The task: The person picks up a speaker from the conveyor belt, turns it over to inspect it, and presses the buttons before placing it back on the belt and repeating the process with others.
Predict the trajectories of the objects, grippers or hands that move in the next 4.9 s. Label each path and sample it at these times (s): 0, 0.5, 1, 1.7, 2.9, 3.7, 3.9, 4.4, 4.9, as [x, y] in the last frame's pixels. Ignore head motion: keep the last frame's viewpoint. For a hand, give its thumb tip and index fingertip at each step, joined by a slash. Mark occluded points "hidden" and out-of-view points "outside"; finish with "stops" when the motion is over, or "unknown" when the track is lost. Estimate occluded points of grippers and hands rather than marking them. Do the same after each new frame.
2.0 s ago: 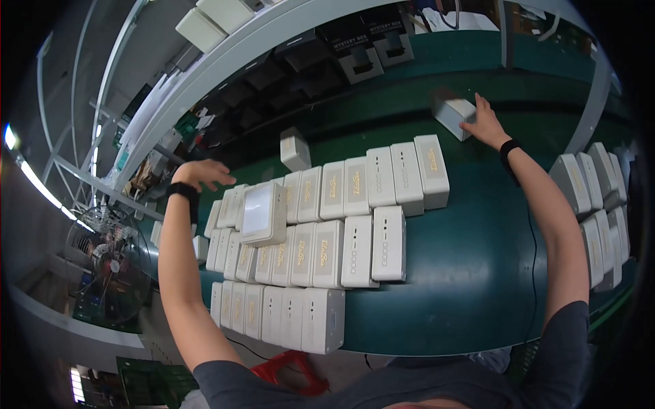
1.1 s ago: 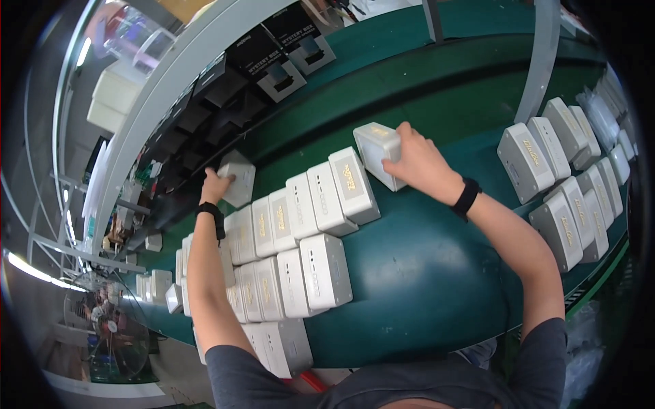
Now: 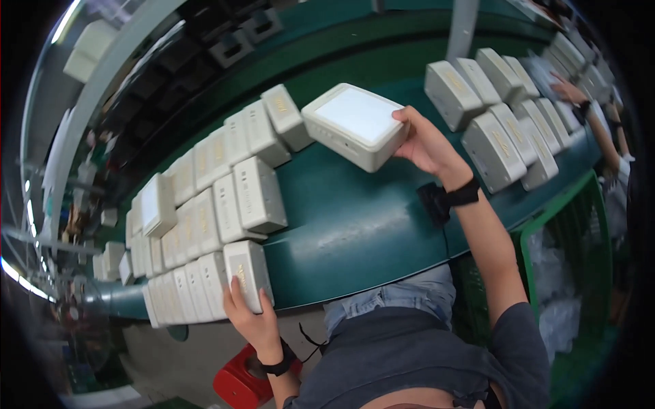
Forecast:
cream speaker with gold logo: [353, 125] [389, 254] [378, 253] [392, 260] [366, 210] [361, 207] [374, 211] [377, 233] [484, 195]
left hand: [261, 293]/[236, 277] [317, 288]/[284, 244] [360, 297]/[322, 241] [377, 285]/[345, 218] [322, 208]/[354, 202] [329, 216]/[318, 200] [348, 231]/[312, 192] [357, 256]/[338, 198] [303, 234]/[311, 199]
right hand: [392, 115]/[381, 104] [435, 257]/[406, 195] [427, 280]/[402, 209] [426, 273]/[414, 211] [393, 244]/[394, 182] [402, 238]/[401, 191] [425, 218]/[397, 204] [436, 215]/[400, 208] [500, 208]/[488, 188]

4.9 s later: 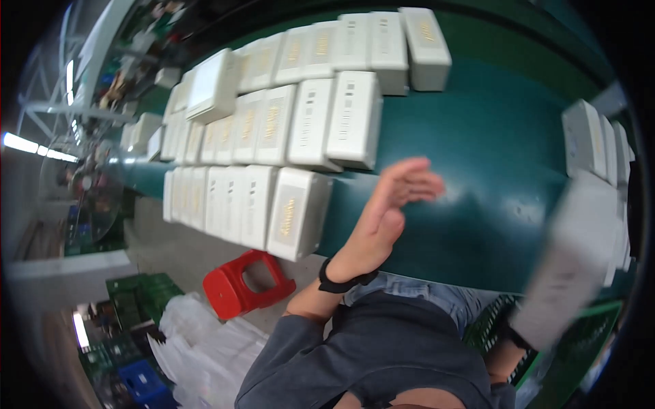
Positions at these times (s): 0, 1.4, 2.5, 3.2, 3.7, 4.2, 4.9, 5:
cream speaker with gold logo: [354, 119] [354, 119] [444, 215] [473, 224] [475, 209] [452, 215] [449, 236] [463, 235]
left hand: [417, 215]/[428, 163] [430, 243]/[434, 233] [413, 235]/[387, 143] [467, 235]/[438, 155] [432, 180]/[434, 150] [420, 169]/[446, 176] [398, 166]/[432, 147] [411, 192]/[434, 158]

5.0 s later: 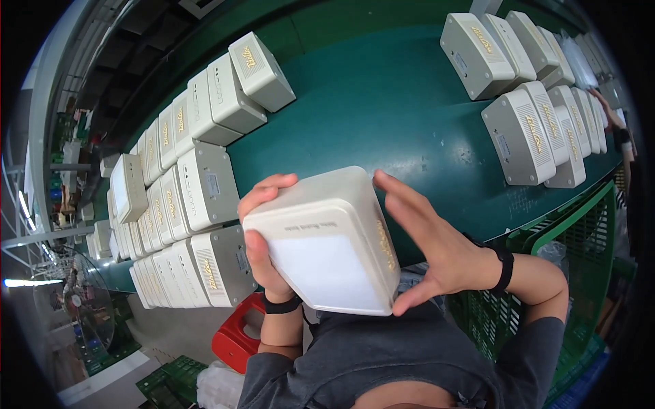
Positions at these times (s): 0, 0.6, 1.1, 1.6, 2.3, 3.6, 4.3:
cream speaker with gold logo: [323, 242] [369, 237] [392, 220] [331, 185] [318, 197] [596, 88] [571, 54]
left hand: [239, 235]/[269, 186] [316, 296]/[272, 188] [383, 288]/[292, 171] [273, 183]/[294, 160] [282, 221]/[274, 176] [386, 230]/[370, 162] [387, 248]/[363, 198]
right hand: [390, 311]/[379, 201] [402, 266]/[384, 186] [427, 164]/[384, 204] [413, 222]/[383, 171] [379, 249]/[373, 196] unknown

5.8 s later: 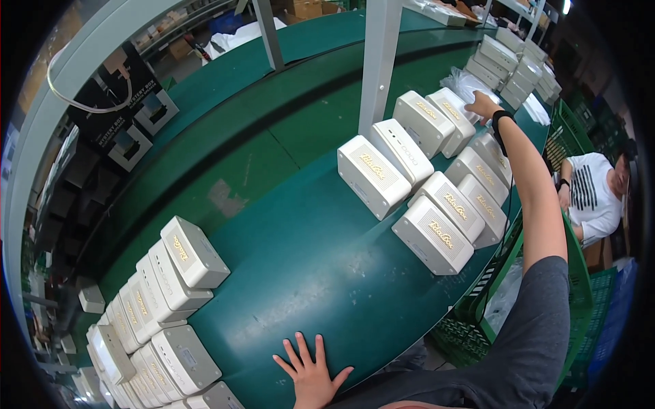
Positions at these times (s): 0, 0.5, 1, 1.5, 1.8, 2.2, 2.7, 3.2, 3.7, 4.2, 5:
cream speaker with gold logo: [473, 108] [453, 103] [467, 94] [454, 105] [456, 99] [462, 99] [472, 100] stops
cream speaker with gold logo: [452, 120] [452, 120] [452, 120] [452, 120] [452, 120] [452, 120] [444, 118] [434, 106] [432, 96] [460, 102] hidden
cream speaker with gold logo: [423, 123] [423, 123] [423, 123] [423, 123] [423, 123] [423, 123] [423, 123] [423, 123] [425, 123] [449, 118] [454, 123]
cream speaker with gold logo: [401, 152] [401, 152] [401, 152] [401, 152] [401, 152] [401, 152] [401, 152] [401, 152] [401, 152] [401, 152] [415, 112]
right hand: [460, 108]/[470, 94] [455, 121]/[460, 105] [479, 90]/[482, 95] [447, 112]/[449, 89] [461, 106]/[461, 89] [467, 99]/[468, 93] [452, 140]/[443, 105] [440, 119]/[435, 91] [415, 122]/[421, 90] [433, 103]/[442, 77] [410, 93]/[423, 92]

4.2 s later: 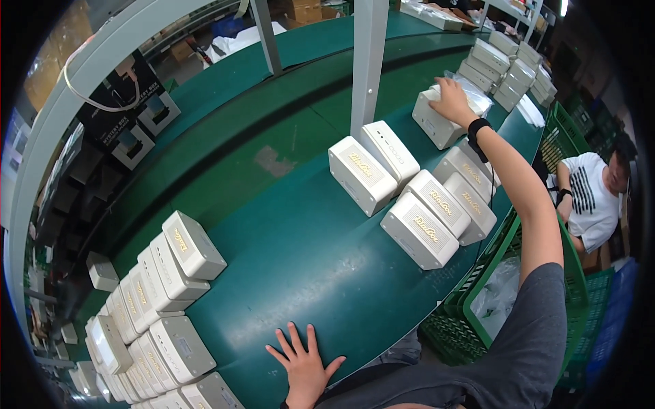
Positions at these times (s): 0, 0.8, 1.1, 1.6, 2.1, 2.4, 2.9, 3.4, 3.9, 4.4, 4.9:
cream speaker with gold logo: [389, 152] [404, 114] [405, 107] [415, 122] [424, 124] [420, 120] stops
cream speaker with gold logo: [465, 172] [465, 172] [465, 172] [465, 172] [465, 172] [465, 172] [465, 172] [447, 162] [410, 128] stops
cream speaker with gold logo: [471, 208] [471, 208] [471, 208] [471, 208] [471, 208] [471, 208] [471, 208] [471, 208] [471, 208] [468, 206] [427, 146]
right hand: [425, 106]/[434, 81] [401, 97]/[415, 96] [416, 110]/[430, 97] [431, 139]/[444, 115] [430, 125]/[438, 97] [420, 123]/[435, 101] [438, 154]/[448, 139] [431, 154]/[431, 134] [404, 108]/[402, 87] [471, 225]/[456, 171] [451, 160]/[429, 111]

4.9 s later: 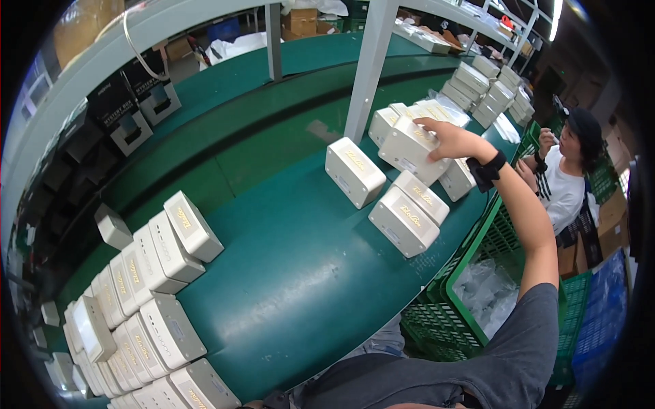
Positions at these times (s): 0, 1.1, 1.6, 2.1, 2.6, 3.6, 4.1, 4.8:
cream speaker with gold logo: [413, 149] [378, 149] stops
pair of cream speakers with gold logos: [408, 213] [410, 216] [438, 183] [452, 174] [457, 166] hidden hidden [458, 164]
cream speaker with gold logo: [114, 227] [114, 227] [114, 227] [114, 227] [114, 227] [114, 227] [105, 232] [283, 154]
right hand: [433, 162]/[416, 121] [399, 232]/[400, 185] [427, 194]/[428, 155] [447, 181]/[443, 145] [452, 155]/[450, 124] [156, 179]/[159, 159] [147, 218]/[153, 184] [351, 126]/[322, 138]

